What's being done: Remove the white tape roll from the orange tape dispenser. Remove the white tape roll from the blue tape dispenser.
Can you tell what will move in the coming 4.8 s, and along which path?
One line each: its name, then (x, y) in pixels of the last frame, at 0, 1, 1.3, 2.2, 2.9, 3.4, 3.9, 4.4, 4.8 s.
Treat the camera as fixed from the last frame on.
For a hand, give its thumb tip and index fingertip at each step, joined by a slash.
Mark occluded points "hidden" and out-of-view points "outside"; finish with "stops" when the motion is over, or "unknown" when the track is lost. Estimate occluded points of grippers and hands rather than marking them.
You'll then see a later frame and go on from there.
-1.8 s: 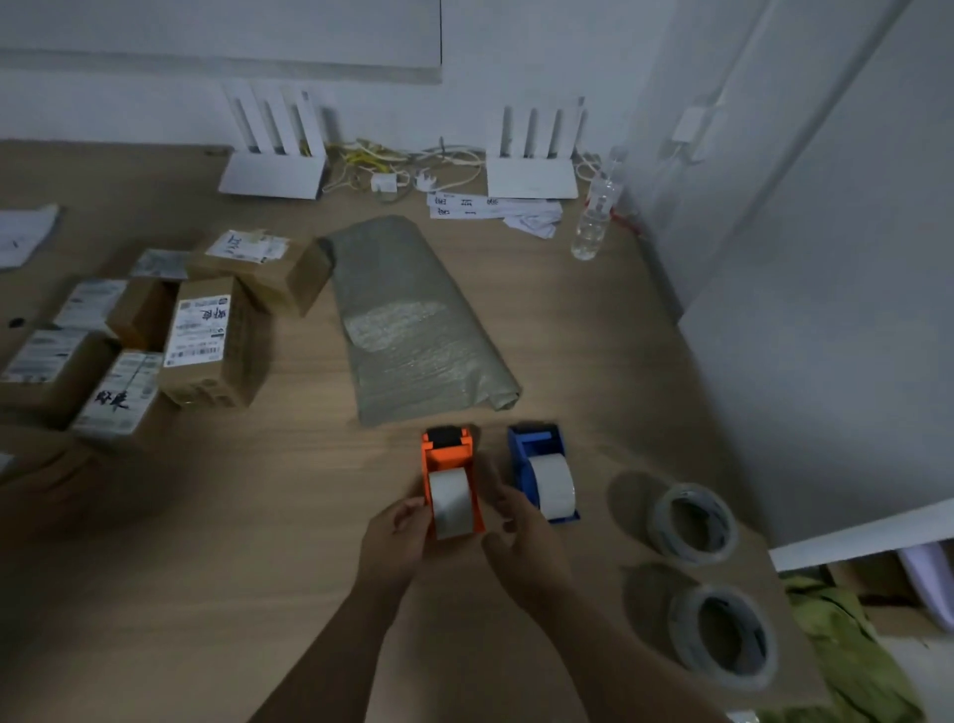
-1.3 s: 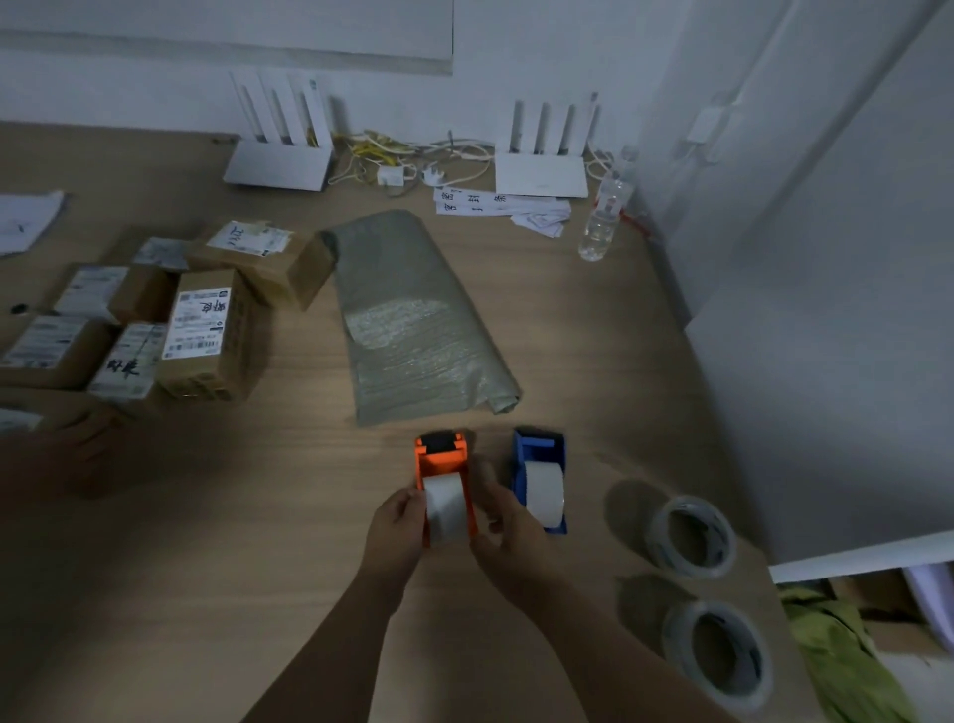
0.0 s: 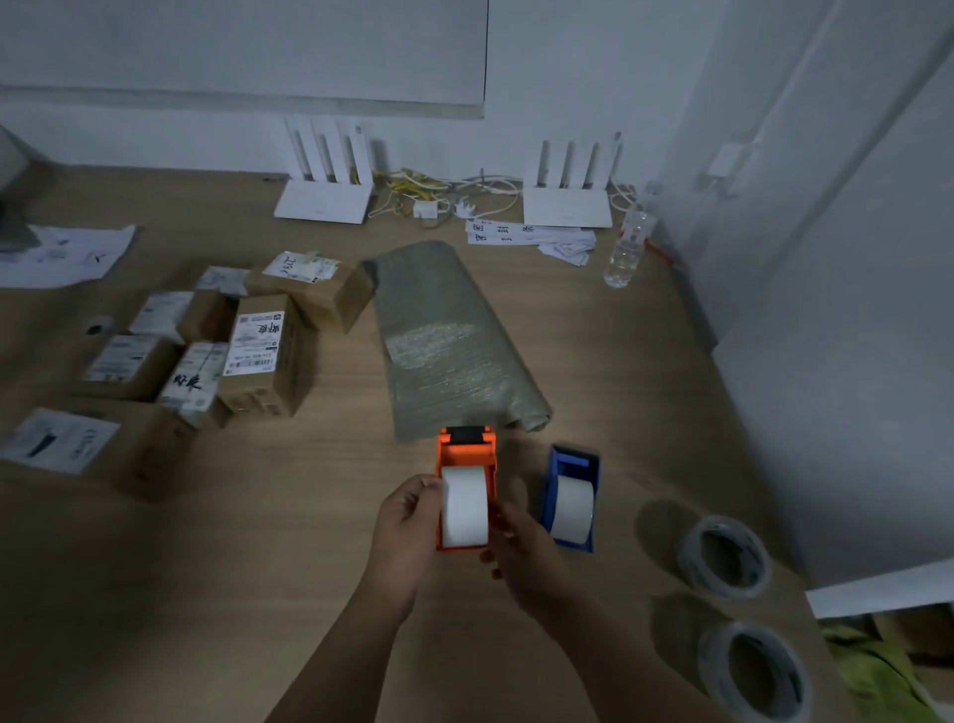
orange tape dispenser: (467, 484) (467, 495) (464, 496) (481, 487) (491, 485) (480, 480) (474, 493) (473, 506) (479, 514)
white tape roll: (464, 505) (464, 507) (489, 508) (687, 428) (668, 423) stops
left hand: (433, 481)/(457, 496) (434, 482)/(462, 496) (434, 477)/(461, 492) (449, 467)/(469, 486) (457, 470)/(477, 494) (451, 462)/(466, 491) (443, 474)/(461, 498) (416, 516)/(439, 530) (431, 532)/(447, 525)
right hand: (484, 523)/(470, 510) (461, 508)/(470, 459) (485, 505)/(491, 460) (670, 428)/(695, 397) (657, 442)/(671, 399) (637, 419)/(646, 389) (495, 536)/(482, 539) (512, 538)/(504, 527) (515, 539)/(509, 524)

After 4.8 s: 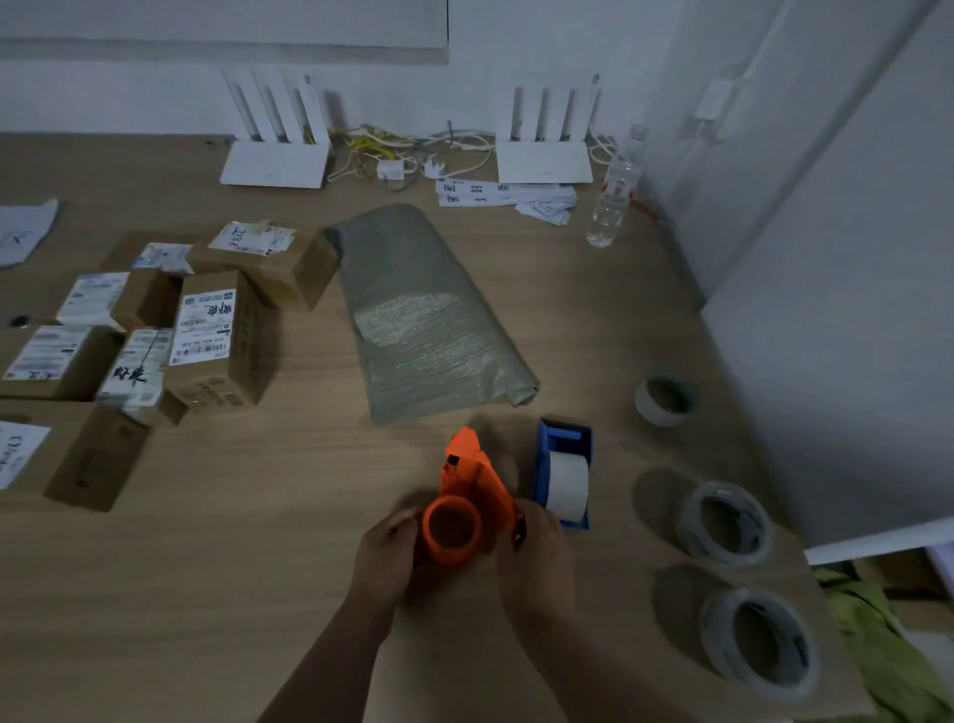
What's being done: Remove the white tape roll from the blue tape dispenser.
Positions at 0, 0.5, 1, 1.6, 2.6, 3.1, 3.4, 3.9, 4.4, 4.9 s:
blue tape dispenser: (563, 473) (563, 473) (563, 473) (568, 469) (568, 452) (570, 434) (567, 429) (565, 432) (573, 441) (582, 439)
white tape roll: (566, 486) (566, 486) (566, 486) (569, 484) (567, 472) (568, 460) (569, 455) (575, 456) (595, 461) (734, 416)
left hand: (417, 522)/(434, 513) (437, 536)/(439, 509) (473, 476)/(483, 466) (557, 482)/(556, 450) (561, 473)/(565, 454) (557, 466)/(572, 445) (554, 458)/(560, 436) (558, 453)/(571, 433) (565, 459)/(579, 440) (570, 451)/(578, 435)
right hand: (507, 523)/(501, 507) (492, 528)/(502, 507) (580, 496)/(587, 484) (588, 487)/(582, 484) (596, 500)/(587, 491) (596, 487)/(584, 471) (616, 456)/(605, 461) (592, 424)/(582, 432) (604, 432)/(595, 436) (727, 397)/(740, 393)

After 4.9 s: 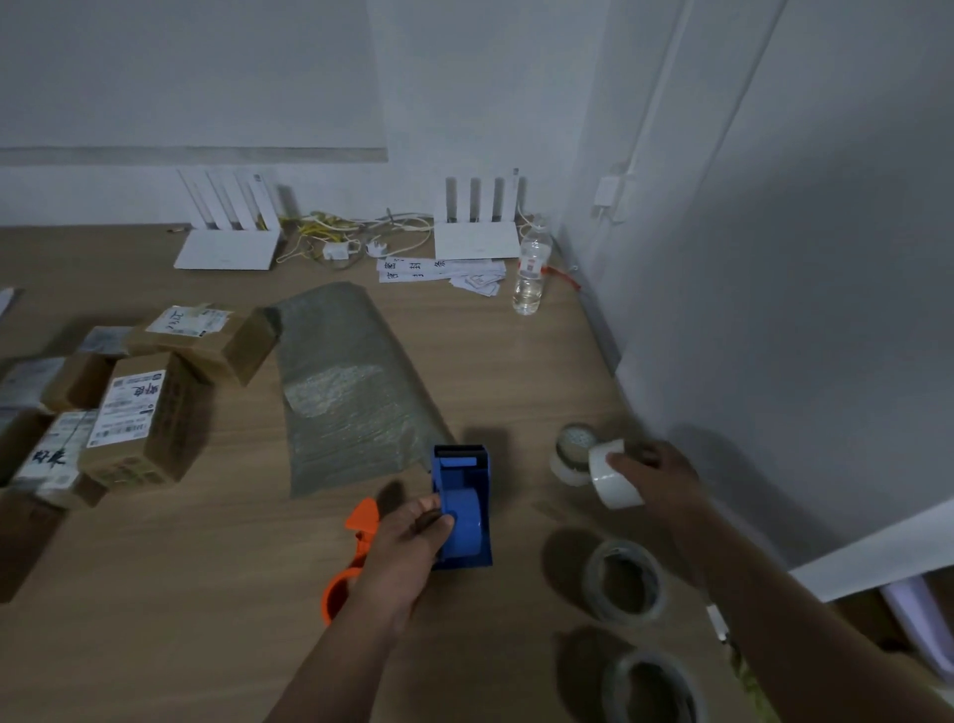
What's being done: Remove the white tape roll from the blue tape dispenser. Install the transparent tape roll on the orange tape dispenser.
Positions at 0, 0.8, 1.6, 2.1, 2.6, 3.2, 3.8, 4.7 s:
blue tape dispenser: (462, 505) (466, 506) (485, 527) (484, 540) stops
left hand: (450, 518)/(458, 501) (447, 524)/(457, 510) (451, 562)/(464, 535) (474, 573)/(471, 557) (463, 583)/(472, 573) (491, 572)/(495, 548) (579, 583)/(587, 572) (487, 612)/(511, 602)
right hand: (604, 457)/(623, 452) (602, 496)/(625, 459) (530, 543)/(525, 541) (519, 553)/(517, 551) (508, 566)/(513, 546) (535, 590)/(565, 563) (632, 607)/(648, 579) (592, 607)/(600, 583)

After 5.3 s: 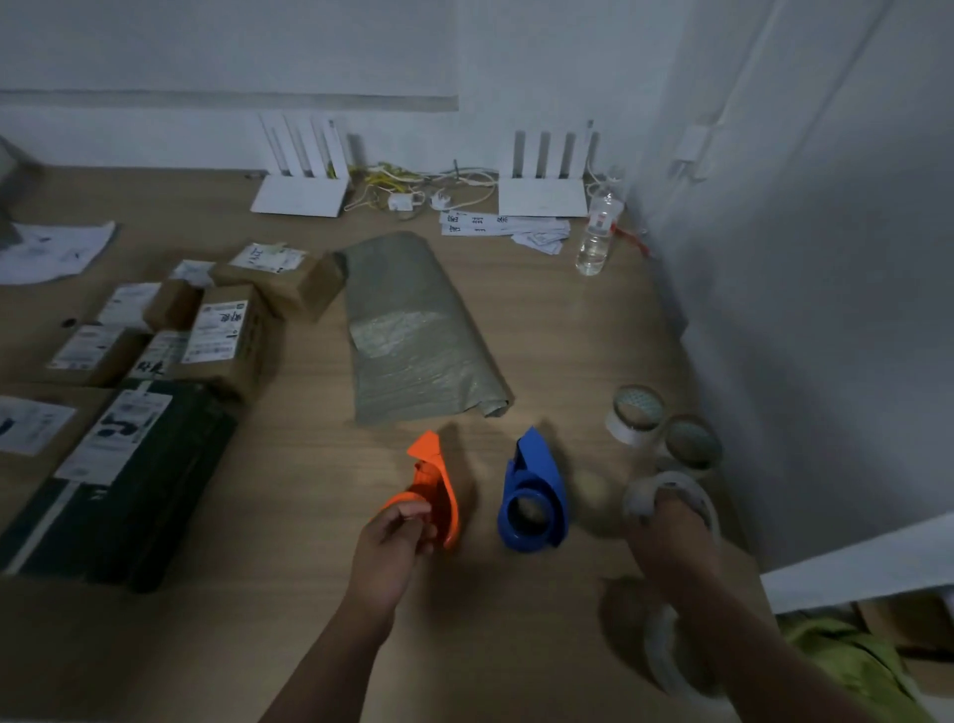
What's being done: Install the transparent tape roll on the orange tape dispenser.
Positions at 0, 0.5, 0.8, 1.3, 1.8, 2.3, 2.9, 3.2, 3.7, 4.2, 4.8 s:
orange tape dispenser: (426, 490) (426, 497) (426, 498) (433, 510) (445, 504) (444, 514) (466, 499) (469, 491) (472, 475) (464, 465) (469, 466)
transparent tape roll: (671, 510) (534, 471) (466, 479) (462, 482) (489, 484) (502, 489) (493, 487) (486, 489) (468, 489) (452, 491) (464, 505)
left hand: (418, 521)/(432, 517) (374, 520)/(384, 505) (393, 523)/(389, 517) (391, 524)/(384, 526) (426, 504)/(410, 518) (424, 482)/(437, 501) (445, 484)/(471, 477) (449, 482)/(475, 473) (444, 472)/(478, 466) (448, 501)/(461, 477) (454, 528)/(464, 491)
right hand: (632, 513)/(648, 519) (517, 478)/(534, 468) (443, 496)/(448, 495) (439, 502)/(437, 497) (470, 505)/(464, 505) (491, 509)/(483, 499) (503, 498)/(475, 479) (494, 505)/(467, 483) (465, 509)/(461, 472) (502, 440)/(485, 451) (474, 446)/(469, 455)

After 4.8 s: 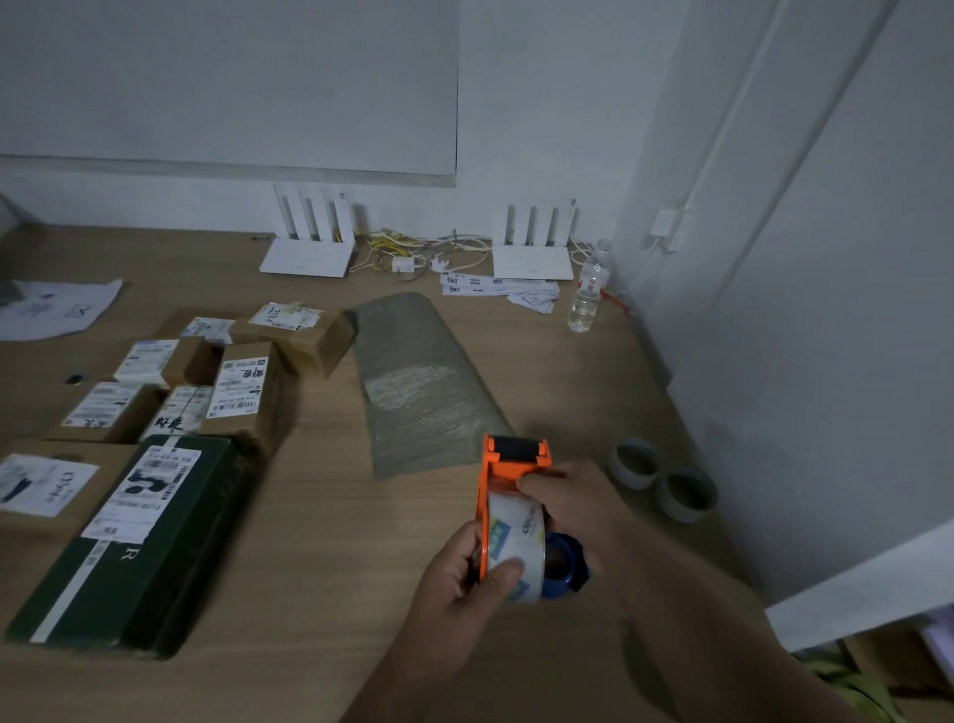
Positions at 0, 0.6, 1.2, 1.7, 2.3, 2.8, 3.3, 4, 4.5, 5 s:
orange tape dispenser: (508, 510) (503, 510) (501, 506) (495, 513) (495, 525) (497, 524) (500, 542) (502, 527) (498, 510) (495, 513)
transparent tape roll: (514, 546) (514, 550) (511, 546) (515, 556) (516, 568) (507, 565) (490, 560) (487, 546) (484, 525) (481, 513)
left hand: (515, 565)/(519, 531) (517, 567)/(518, 531) (510, 570)/(515, 537) (511, 579)/(515, 547) (511, 579)/(516, 556) (535, 616)/(513, 552) (518, 591)/(508, 555) (519, 578)/(507, 547) (524, 557)/(502, 526) (518, 528)/(494, 524)
right hand: (518, 490)/(515, 498) (518, 495)/(520, 505) (510, 491)/(503, 491) (511, 493)/(502, 497) (517, 497)/(514, 510) (520, 487)/(515, 495) (522, 445)/(512, 457) (511, 414)/(509, 422) (518, 397)/(509, 405) (513, 399)/(505, 416)

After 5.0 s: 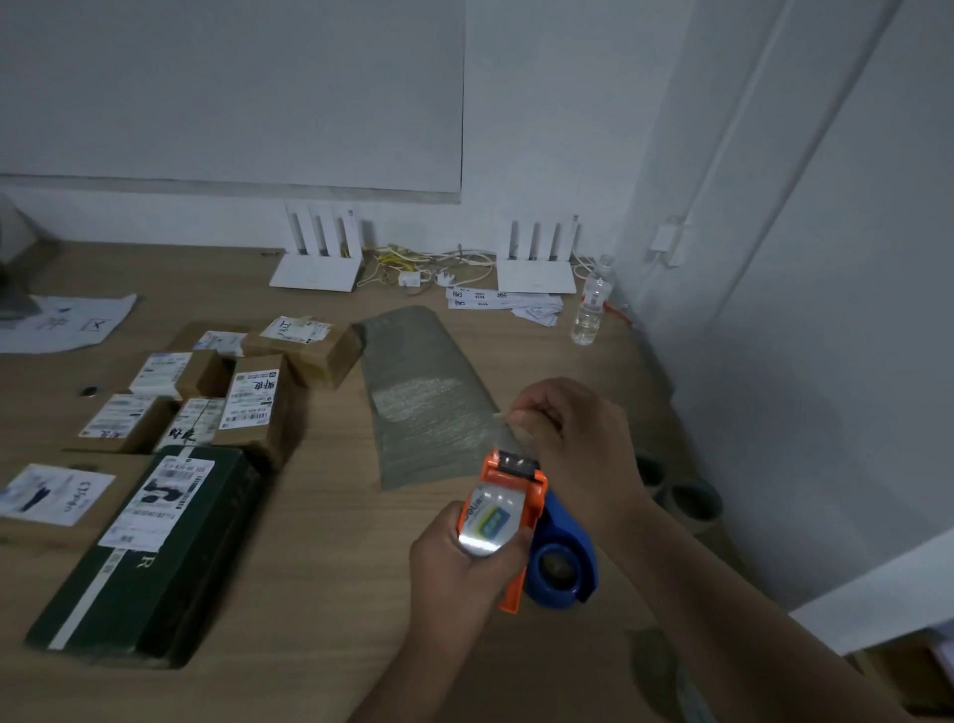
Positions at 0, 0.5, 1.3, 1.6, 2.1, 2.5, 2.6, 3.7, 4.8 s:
orange tape dispenser: (505, 520) (513, 504) (506, 508) (509, 511) (507, 506) (516, 500) (514, 500) (517, 504) (516, 514)
transparent tape roll: (492, 520) (505, 538) (497, 546) (505, 560) (497, 548) (509, 555) (508, 555) (506, 561) (505, 573)
left hand: (528, 535)/(504, 532) (552, 590)/(513, 535) (545, 588)/(510, 551) (556, 634)/(512, 563) (547, 593)/(509, 555) (578, 623)/(533, 548) (578, 622)/(532, 551) (580, 636)/(532, 566) (598, 674)/(534, 560)
right hand: (522, 409)/(515, 426) (529, 385)/(525, 389) (525, 368)/(523, 373) (529, 361)/(530, 368) (526, 352)/(528, 362) (533, 339)/(535, 344) (531, 336)/(535, 342) (529, 331)/(534, 337) (511, 386)/(511, 386)

